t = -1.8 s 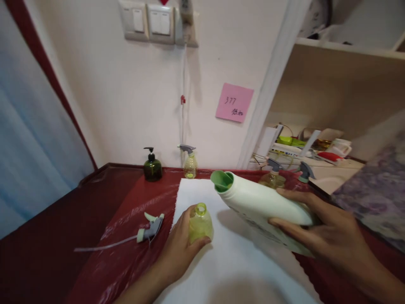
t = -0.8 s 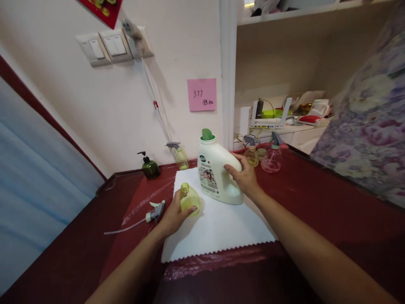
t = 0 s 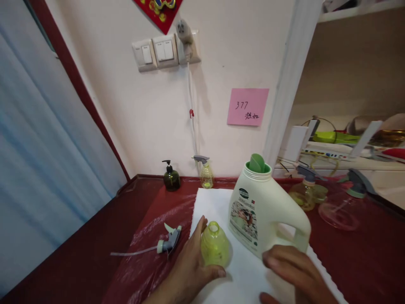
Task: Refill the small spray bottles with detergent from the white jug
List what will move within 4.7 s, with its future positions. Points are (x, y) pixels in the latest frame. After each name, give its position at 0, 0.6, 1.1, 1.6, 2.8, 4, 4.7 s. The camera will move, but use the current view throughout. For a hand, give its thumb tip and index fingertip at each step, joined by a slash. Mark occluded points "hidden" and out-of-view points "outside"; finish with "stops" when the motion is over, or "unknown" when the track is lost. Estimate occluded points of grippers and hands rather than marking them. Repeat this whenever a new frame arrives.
grey trigger spray head with tube: (170, 240) (171, 240) (158, 212) (171, 180) (205, 213) (213, 218) (210, 220)
right hand: (276, 276)/(281, 257) (215, 266)/(219, 226) (213, 267)/(217, 226) (213, 270)/(215, 224) (209, 270)/(213, 220) (216, 214)/(211, 205) (219, 221)/(218, 224)

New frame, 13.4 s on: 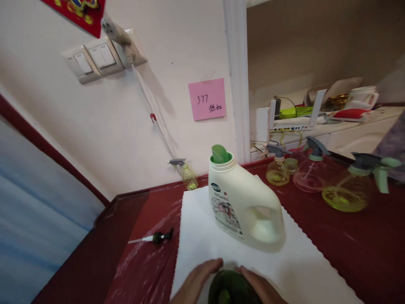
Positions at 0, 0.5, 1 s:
dark green round bottle: (229, 290) (195, 245) (199, 242)
left hand: outside/(217, 267) (203, 267)/(187, 222) (201, 262)/(189, 223)

